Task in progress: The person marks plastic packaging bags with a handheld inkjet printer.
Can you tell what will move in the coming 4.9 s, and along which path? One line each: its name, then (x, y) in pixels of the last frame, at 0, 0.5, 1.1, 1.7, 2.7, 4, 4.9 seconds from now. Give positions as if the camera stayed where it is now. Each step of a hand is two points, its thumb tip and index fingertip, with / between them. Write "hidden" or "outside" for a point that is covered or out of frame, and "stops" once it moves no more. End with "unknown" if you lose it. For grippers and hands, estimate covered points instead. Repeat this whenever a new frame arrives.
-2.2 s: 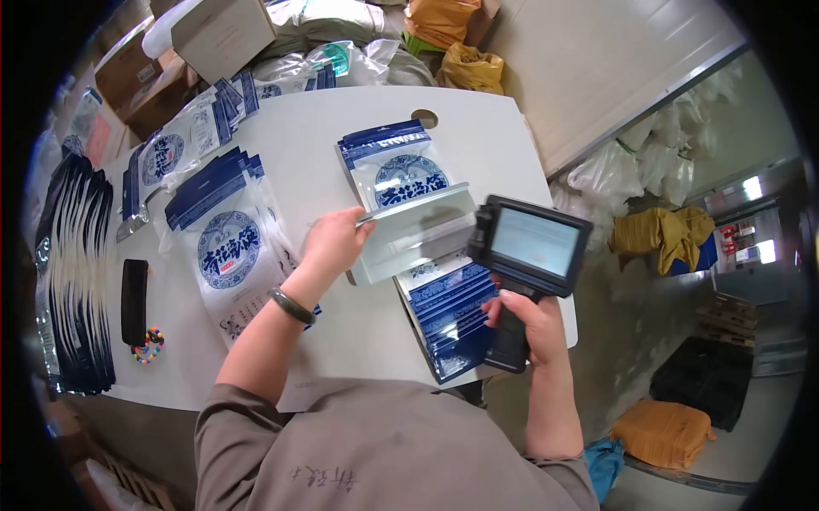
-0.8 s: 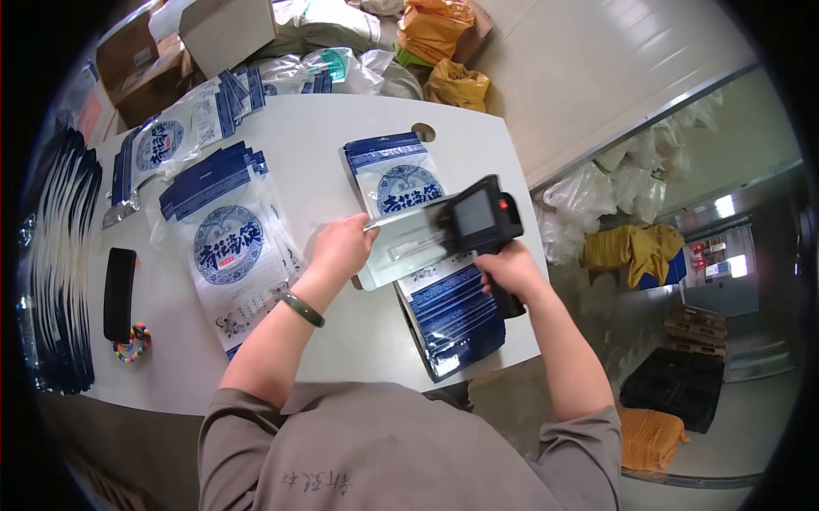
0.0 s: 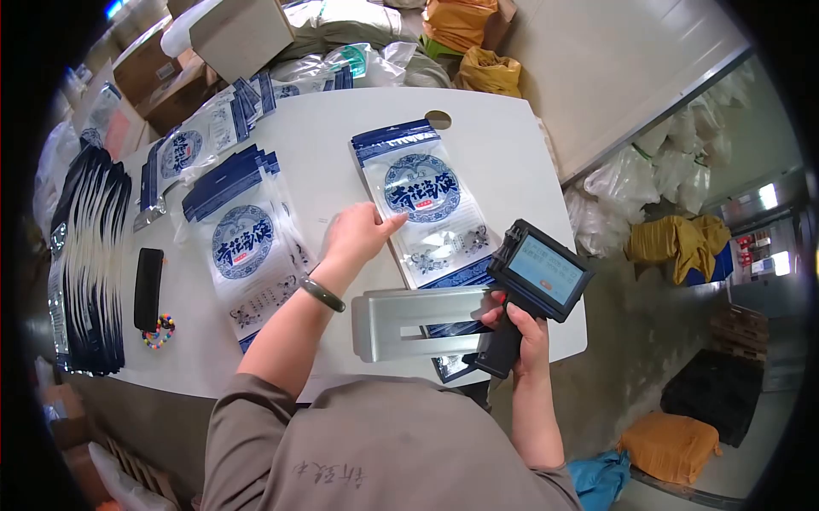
black handheld inkjet printer: (531, 289) (530, 289) (530, 288) (535, 291) (533, 292) (528, 288) (452, 249)
slotted metal guide plate: (424, 324) (424, 325) (427, 326) (425, 244) (439, 244) (427, 232) (394, 244)
blue and white plastic bag: (426, 211) (341, 230) (244, 258) stops
left hand: (400, 220)/(376, 235) (297, 215)/(280, 180) (269, 250)/(245, 232) (381, 230)/(370, 228) (403, 223)/(390, 223) (393, 215)/(379, 221) (392, 217)/(378, 223)
right hand: (511, 307)/(506, 289) (514, 305)/(505, 291) (517, 304)/(502, 293) (516, 307)/(502, 296) (512, 310)/(498, 297) (511, 310)/(499, 295) (442, 285)/(445, 285)

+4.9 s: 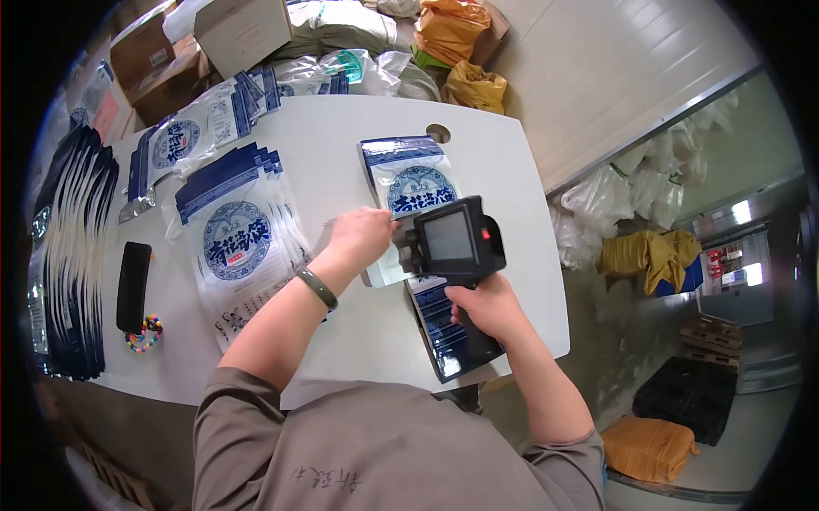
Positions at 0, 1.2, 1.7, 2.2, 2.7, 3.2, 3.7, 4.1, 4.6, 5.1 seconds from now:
black handheld inkjet printer: (461, 258) (542, 307) (533, 307) (532, 309) (535, 308) (538, 307) (512, 272) (487, 254) (456, 245) (549, 280)
slotted metal guide plate: (398, 252) (433, 328) (431, 322) (430, 332) (442, 318) (430, 236) (421, 235) (415, 239) (399, 243) (440, 293)
blue and white plastic bag: (424, 206) (424, 206) (433, 221) (229, 258) stops
left hand: (398, 225)/(382, 230) (408, 269)/(382, 285) (403, 227)/(390, 234) (202, 275)/(186, 257) (404, 314)/(394, 295) (394, 233)/(381, 227) (390, 230)/(375, 226) (389, 228)/(374, 226) (386, 229)/(372, 226) (398, 276)/(389, 275)
right hand: (451, 291)/(452, 291) (526, 322)/(512, 308) (518, 318)/(505, 306) (523, 317)/(506, 306) (526, 319)/(510, 306) (520, 320)/(507, 308) (495, 300)/(485, 288) (472, 286)/(469, 278) (459, 272)/(460, 278) (526, 295)/(515, 279)

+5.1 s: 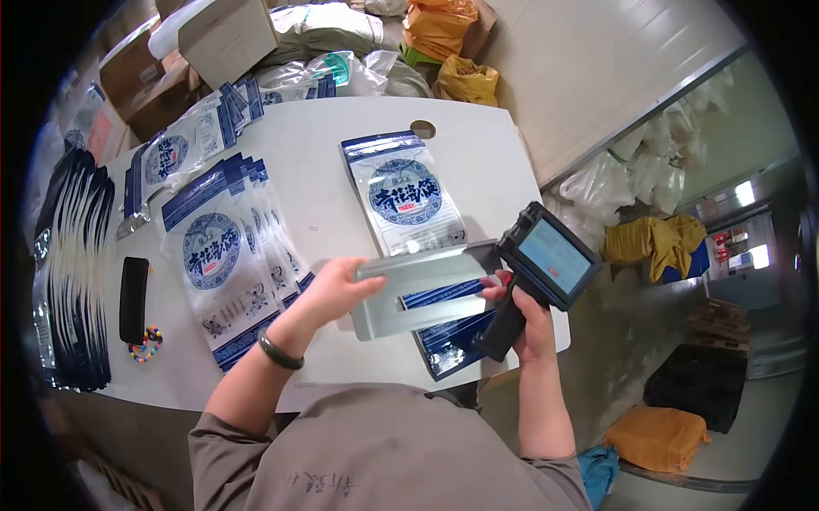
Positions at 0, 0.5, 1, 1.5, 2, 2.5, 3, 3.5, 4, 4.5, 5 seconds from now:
black handheld inkjet printer: (539, 273) (526, 289) (521, 289) (524, 289) (525, 290) (477, 271) (448, 250) (478, 234) (529, 277) (519, 288) (518, 288)
slotted metal guide plate: (426, 291) (419, 303) (418, 309) (425, 306) (418, 236) (407, 239) (391, 245) (410, 239) (418, 311) (418, 322) (416, 323)
blue and white plastic bag: (411, 215) (405, 215) (243, 270) (236, 260) stops
left hand: (383, 276)/(376, 276) (381, 210)/(360, 223) (206, 246)/(207, 265) (375, 294)/(363, 279) (374, 232)/(360, 226) (374, 231)/(357, 230) (372, 232)/(358, 230) (370, 232)/(357, 230) (381, 295)/(367, 287) (390, 217)/(366, 233) (389, 216)/(371, 229)
right hand: (515, 289)/(504, 273) (502, 302)/(494, 287) (501, 302)/(492, 288) (505, 301)/(493, 287) (505, 301)/(493, 290) (461, 300)/(460, 290) (437, 284)/(436, 281) (472, 262)/(474, 266) (512, 292)/(500, 278) (502, 304)/(492, 291) (503, 301)/(489, 290)

